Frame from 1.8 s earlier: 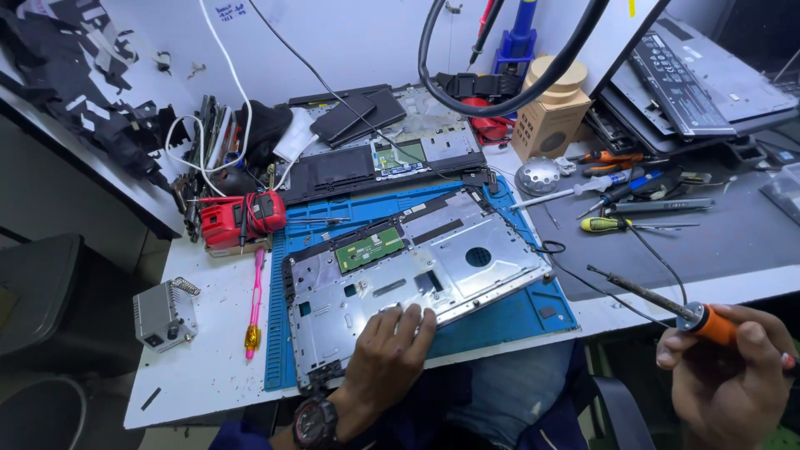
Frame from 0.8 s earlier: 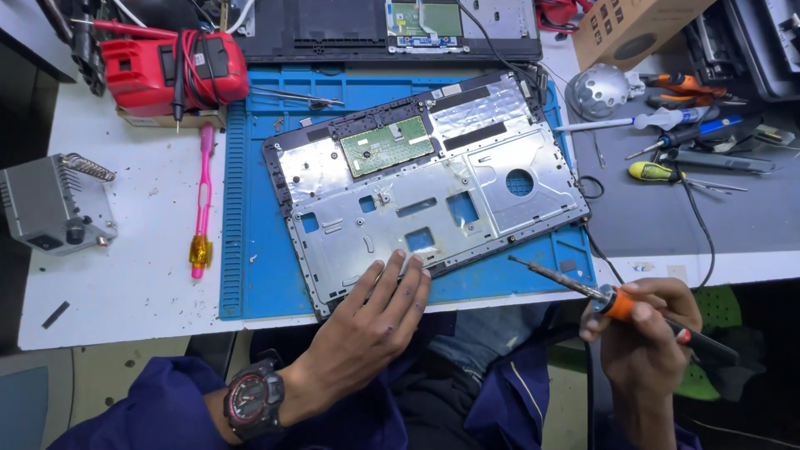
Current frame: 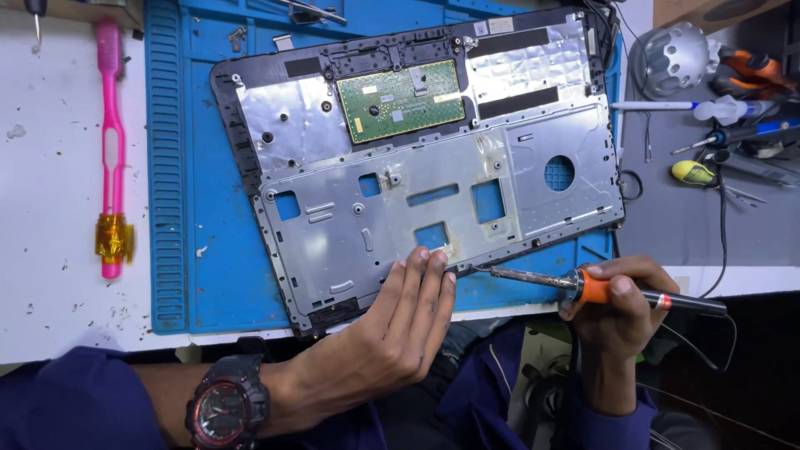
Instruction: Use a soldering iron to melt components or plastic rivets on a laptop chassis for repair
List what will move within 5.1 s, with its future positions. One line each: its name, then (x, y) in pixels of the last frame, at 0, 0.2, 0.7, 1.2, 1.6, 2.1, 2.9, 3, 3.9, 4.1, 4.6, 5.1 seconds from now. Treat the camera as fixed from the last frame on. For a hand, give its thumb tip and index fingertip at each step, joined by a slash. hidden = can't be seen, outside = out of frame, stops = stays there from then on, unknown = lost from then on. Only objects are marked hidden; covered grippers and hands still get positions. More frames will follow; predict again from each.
orange-handled soldering iron: (590, 288) (584, 287) (580, 290) (579, 287) (586, 286) (585, 287) (588, 286) (586, 286) (612, 285) (597, 286) (584, 285) (583, 282)
left hand: (440, 314)/(454, 273) (439, 320)/(451, 273) (442, 320)/(450, 276) (442, 316)/(436, 291) (441, 319)/(437, 290) (441, 316)/(435, 289) (441, 318)/(438, 290) (441, 317)/(438, 288) (440, 317)/(438, 289) (441, 311)/(442, 280) stops
right hand: (612, 278)/(590, 276) (604, 278)/(587, 279) (597, 286)/(583, 281) (596, 281)/(582, 278) (603, 279)/(584, 279) (602, 280)/(585, 277) (604, 277)/(589, 277) (602, 275)/(587, 275) (635, 276)/(612, 280) (613, 278)/(595, 276) (599, 283)/(584, 276) (596, 278)/(582, 274)

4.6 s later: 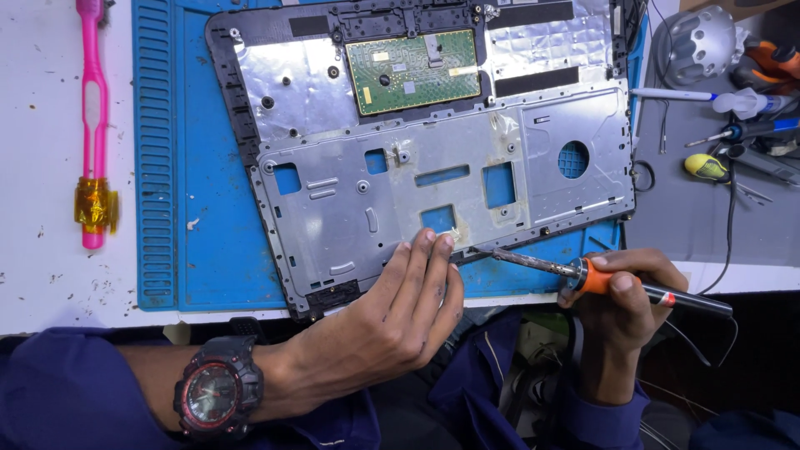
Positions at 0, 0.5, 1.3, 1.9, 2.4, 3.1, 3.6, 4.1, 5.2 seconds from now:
orange-handled soldering iron: (595, 278) (594, 274) (603, 275) (609, 273) (598, 278) (638, 276) (621, 275) (616, 279) (649, 274)
right hand: (612, 276)/(596, 268) (608, 270)/(593, 266) (620, 269)/(601, 267) (627, 268)/(607, 268) (613, 274)/(598, 269) (663, 279)/(650, 266) (647, 268)/(624, 266) (637, 272)/(615, 269) (676, 269)/(655, 268)

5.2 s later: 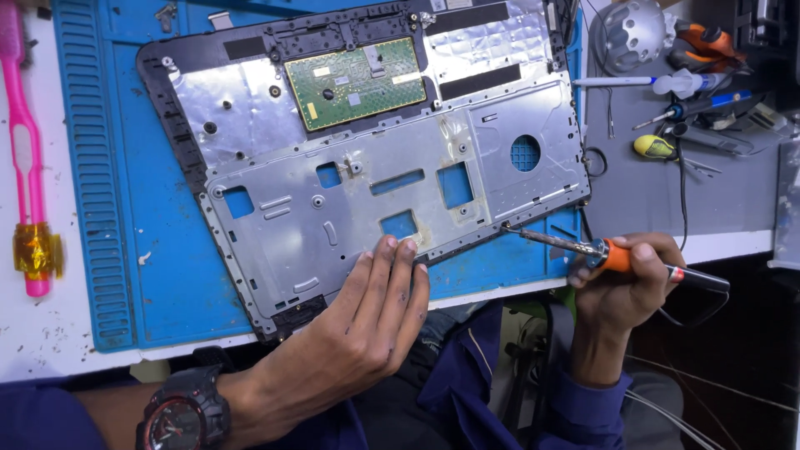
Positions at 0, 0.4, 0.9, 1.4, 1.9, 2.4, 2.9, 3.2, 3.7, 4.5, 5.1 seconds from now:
orange-handled soldering iron: (614, 256) (613, 277) (593, 284) (594, 287) (594, 289) (595, 286) (594, 279) (599, 277) (588, 278) (606, 275) (596, 272)
left hand: (408, 311)/(422, 266) (407, 315)/(420, 267) (398, 322)/(414, 270) stops
right hand: (637, 249)/(618, 250) (637, 273)/(614, 272) (619, 280)/(598, 278) (620, 283)/(601, 280) (617, 286)/(598, 285) (620, 284)/(599, 282) (619, 273)/(597, 273) (624, 272)/(603, 270) (609, 271)/(591, 271) (628, 268)/(606, 269) (619, 267)/(599, 267)

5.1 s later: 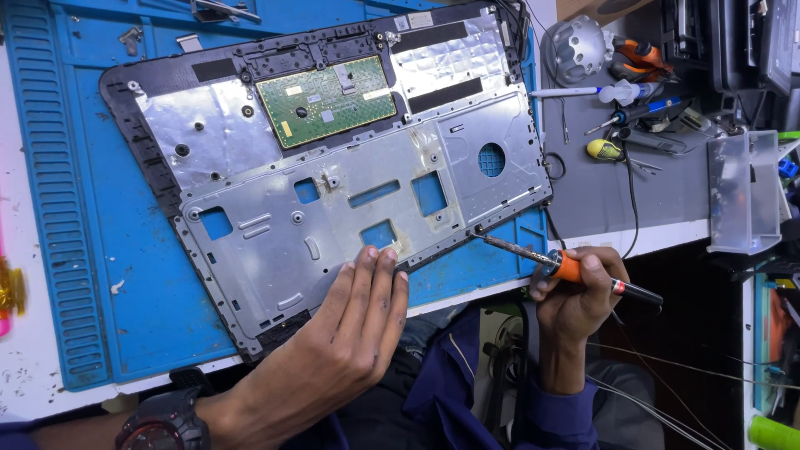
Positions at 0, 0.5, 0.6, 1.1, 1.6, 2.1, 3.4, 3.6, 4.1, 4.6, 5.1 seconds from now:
orange-handled soldering iron: (566, 266) (588, 262) (589, 263) (584, 264) (584, 259) (584, 259) (597, 256) (594, 258) (593, 255) (592, 252) (587, 256)
right hand: (585, 259)/(568, 261) (609, 256)/(590, 257) (609, 256)/(591, 256) (606, 257)/(589, 259) (603, 252)/(585, 253) (604, 252)/(587, 253) (617, 248)/(599, 250) (616, 250)/(597, 252) (614, 249)/(594, 250) (612, 246)/(594, 249) (607, 249)/(590, 251)

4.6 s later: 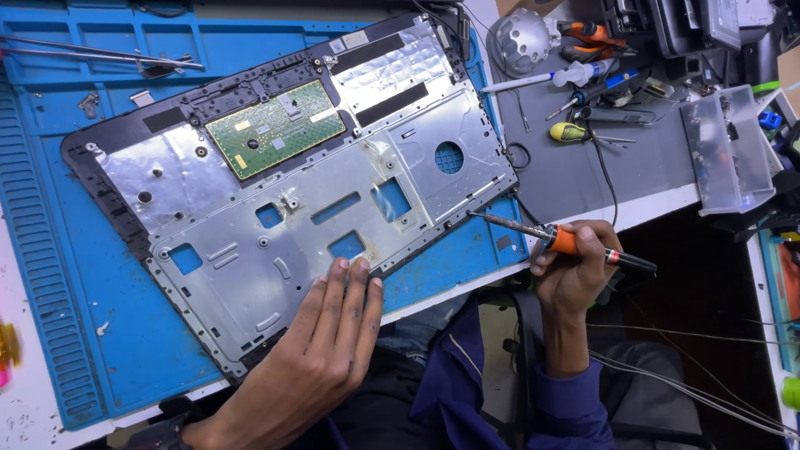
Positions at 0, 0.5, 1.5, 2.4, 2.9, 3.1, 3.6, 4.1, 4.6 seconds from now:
right hand: (580, 231)/(564, 236) (575, 234)/(560, 239) (593, 232)/(578, 235) (596, 234)/(580, 237) (591, 231)/(577, 236) (583, 230)/(566, 234) (594, 228)/(577, 231) (593, 232)/(577, 233) (598, 227)/(580, 232)

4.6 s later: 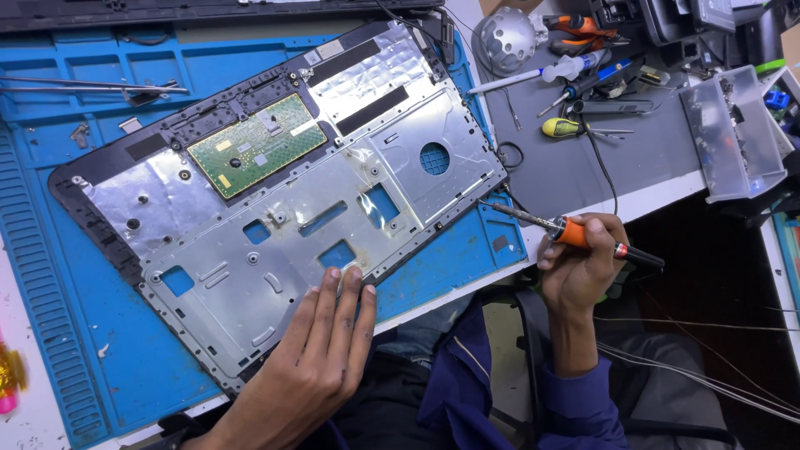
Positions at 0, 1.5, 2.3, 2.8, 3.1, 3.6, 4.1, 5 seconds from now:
orange-handled soldering iron: (571, 233) (548, 239) (552, 239) (547, 240) (542, 254) (534, 252) (531, 251) (568, 279)
laptop palmrest chassis with silver plate: (306, 196) (306, 197) (308, 196) (308, 197) (306, 199) (306, 198) (309, 196) (329, 211)
left hand: (363, 340)/(372, 288) (365, 342)/(371, 286) (365, 342)/(373, 287) (366, 342)/(373, 286) (366, 342)/(371, 286) (366, 343)/(373, 287) (365, 340)/(375, 287) (262, 396)/(265, 350)
right hand: (590, 222)/(573, 228) (567, 229)/(551, 234) (569, 228)/(551, 231) (566, 229)/(549, 234) (560, 241)/(545, 248) (551, 241)/(536, 246) (548, 239)/(533, 243) (586, 272)/(570, 271)

